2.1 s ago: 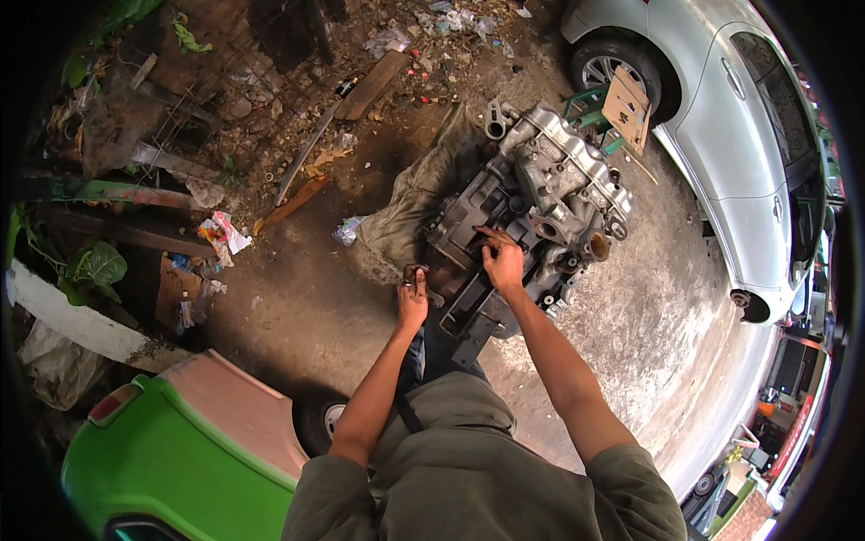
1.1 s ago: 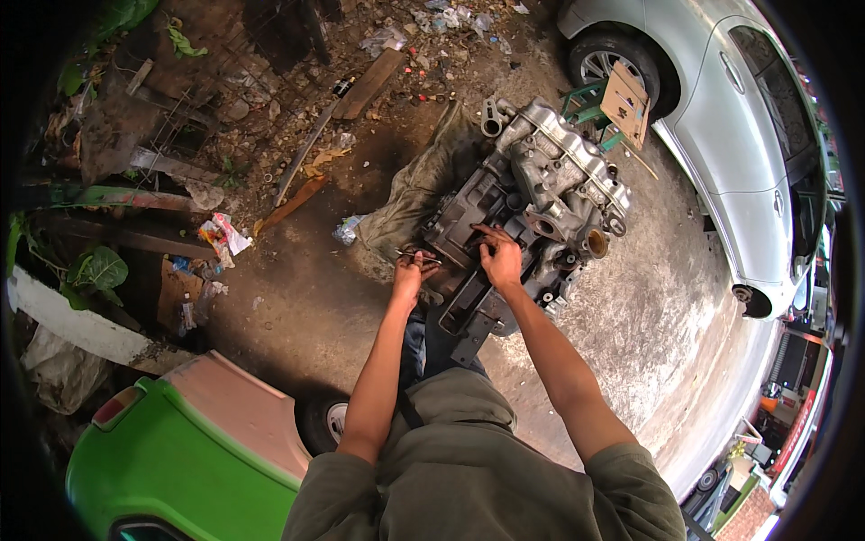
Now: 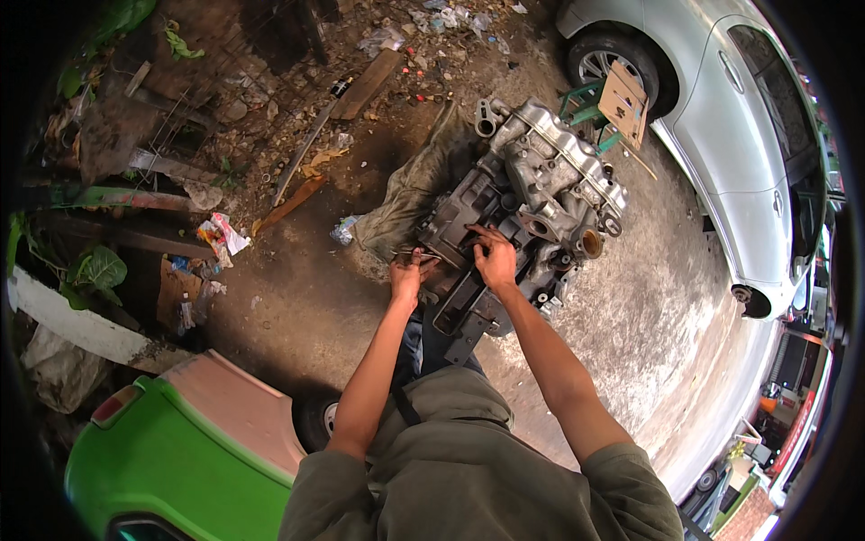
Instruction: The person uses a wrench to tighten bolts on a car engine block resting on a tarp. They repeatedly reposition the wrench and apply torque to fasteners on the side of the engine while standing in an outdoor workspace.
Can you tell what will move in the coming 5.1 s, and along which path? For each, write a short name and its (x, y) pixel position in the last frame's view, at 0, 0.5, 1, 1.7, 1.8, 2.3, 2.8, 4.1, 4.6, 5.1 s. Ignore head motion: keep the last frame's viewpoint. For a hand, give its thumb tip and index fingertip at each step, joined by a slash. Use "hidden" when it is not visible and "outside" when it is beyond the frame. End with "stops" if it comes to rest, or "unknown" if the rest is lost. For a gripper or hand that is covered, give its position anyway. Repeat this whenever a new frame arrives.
small metal wrench: (416, 254) (434, 275) (438, 279) (435, 279) (435, 278) (418, 266) (407, 267) (418, 250) (436, 280) (434, 278)
left hand: (417, 248)/(424, 253) (434, 285)/(444, 272) (435, 294)/(437, 270) (439, 277)/(440, 266) (441, 271)/(439, 265) (417, 257)/(427, 260) (405, 259)/(415, 262) (412, 245)/(421, 247) (443, 280)/(444, 274) (433, 288)/(443, 270)

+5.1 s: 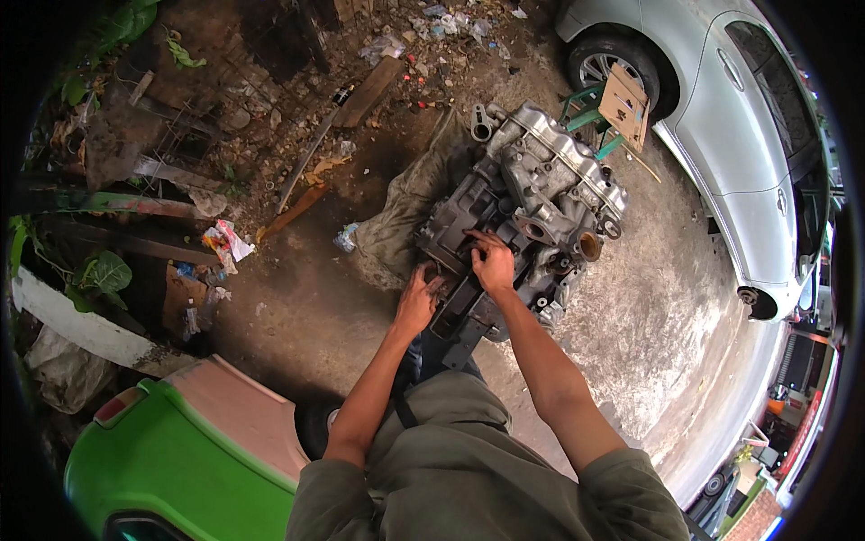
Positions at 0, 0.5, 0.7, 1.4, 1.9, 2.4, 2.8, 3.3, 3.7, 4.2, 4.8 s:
small metal wrench: (434, 284) (410, 282) (402, 271) (416, 264) (417, 261) (418, 258) (419, 256) (426, 293) (431, 291) (434, 290) (412, 264)
left hand: (433, 294)/(443, 276) (421, 277)/(421, 275) (398, 262)/(407, 265) (404, 254)/(411, 253) (409, 256)/(414, 255) (406, 253)/(413, 248) (409, 249)/(415, 246) (443, 287)/(441, 276) (433, 292)/(442, 273) (427, 293)/(438, 281) (401, 256)/(415, 261)

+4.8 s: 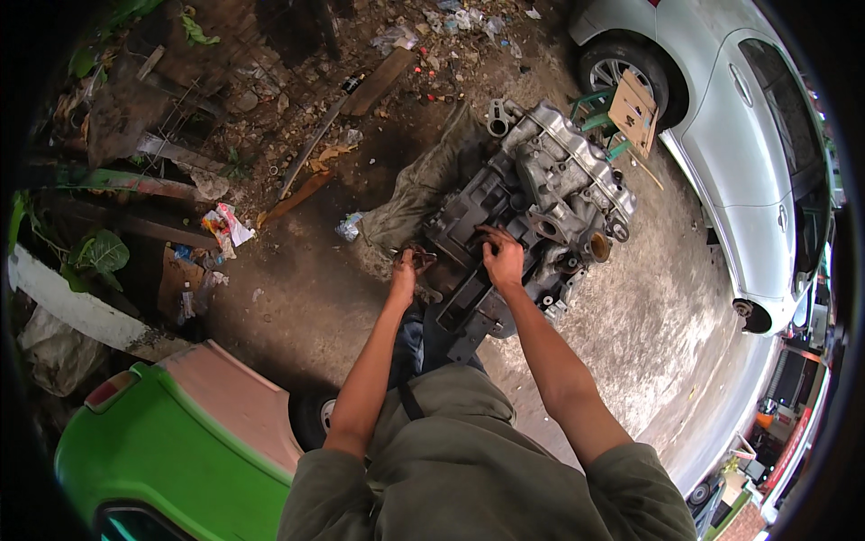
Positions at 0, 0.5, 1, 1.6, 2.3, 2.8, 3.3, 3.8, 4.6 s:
small metal wrench: (418, 256) (426, 250) (423, 251) (429, 287) (420, 281) (419, 249) (423, 248) (423, 249) (441, 282)
left hand: (407, 247)/(420, 252) (417, 237)/(426, 240) (415, 244)/(424, 247) (448, 286)/(447, 273) (430, 273)/(432, 277) (417, 241)/(420, 242) (416, 241)/(423, 242) (417, 242)/(428, 243) (437, 282)/(448, 272)

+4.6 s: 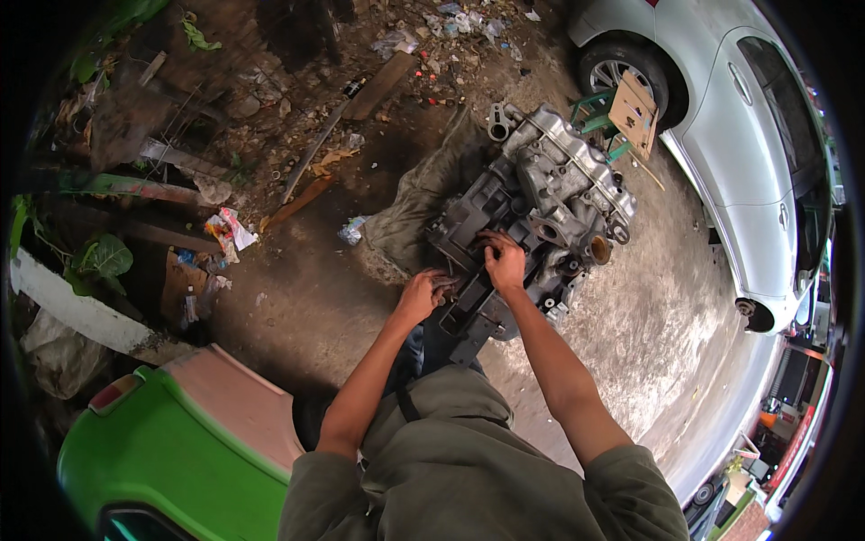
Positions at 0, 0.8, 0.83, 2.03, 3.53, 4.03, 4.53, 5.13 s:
small metal wrench: (443, 285) (416, 274) (417, 272) (428, 252) (431, 286) (426, 256) stops
left hand: (439, 286)/(450, 276) (412, 268)/(417, 269) (409, 265)/(416, 266) (416, 244)/(423, 243) (437, 283)/(435, 275) (416, 247)/(426, 252) stops

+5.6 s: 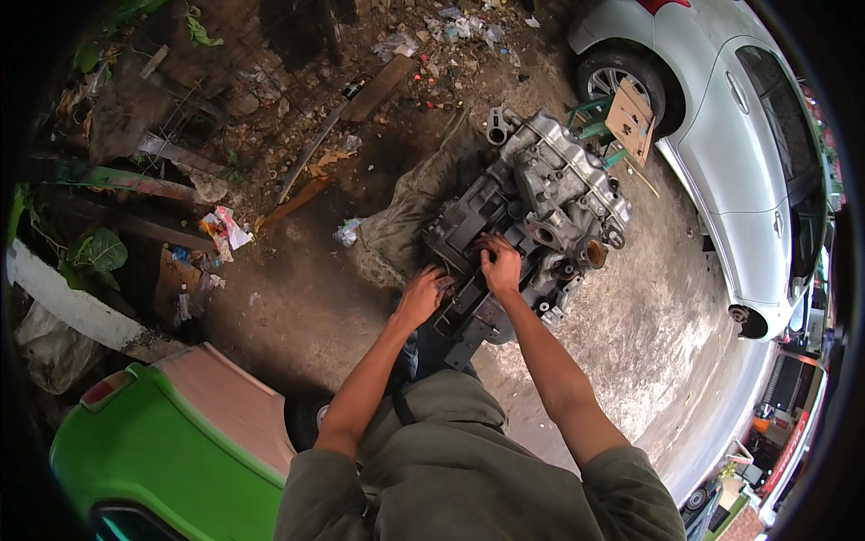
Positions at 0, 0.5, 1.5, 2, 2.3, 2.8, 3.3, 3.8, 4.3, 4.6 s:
small metal wrench: (443, 284) (416, 281) (412, 254) (421, 255) (421, 255) (423, 255) (424, 255) (433, 288) (437, 287) (403, 273)
left hand: (437, 293)/(450, 279) (419, 277)/(423, 268) (406, 240)/(417, 254) (418, 244)/(423, 249) (413, 247)/(420, 250) (410, 249)/(417, 250) (414, 247)/(419, 248) (435, 287)/(436, 276) (436, 294)/(438, 279) (409, 262)/(413, 269)

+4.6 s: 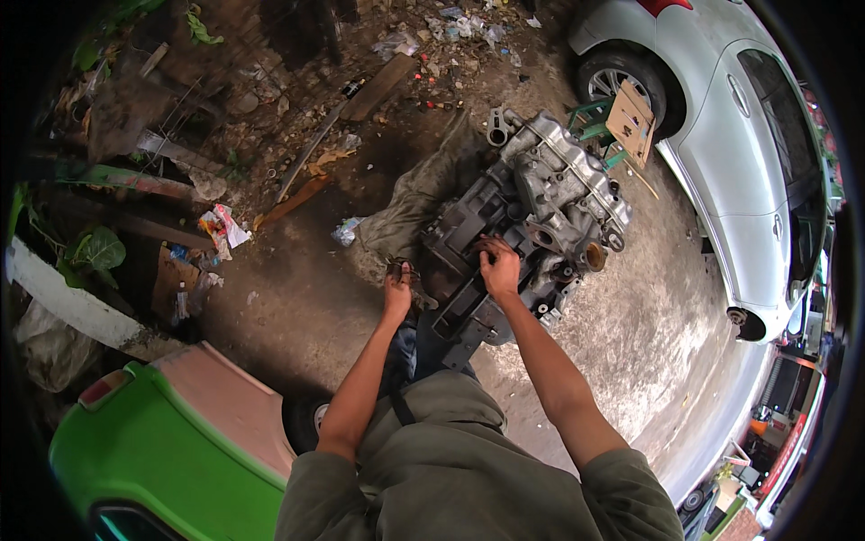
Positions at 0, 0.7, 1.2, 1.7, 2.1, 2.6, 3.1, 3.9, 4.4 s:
small metal wrench: (401, 273) (422, 258) (423, 280) (438, 280) (421, 271) (399, 253) (404, 254) (416, 251) (419, 251)
left hand: (407, 263)/(412, 269) (413, 249)/(420, 251) (434, 277)/(435, 272) (435, 282)/(440, 277) (429, 276)/(428, 278) (403, 257)/(409, 262) (400, 243)/(406, 250) (411, 245)/(421, 245) (416, 243)/(422, 245)

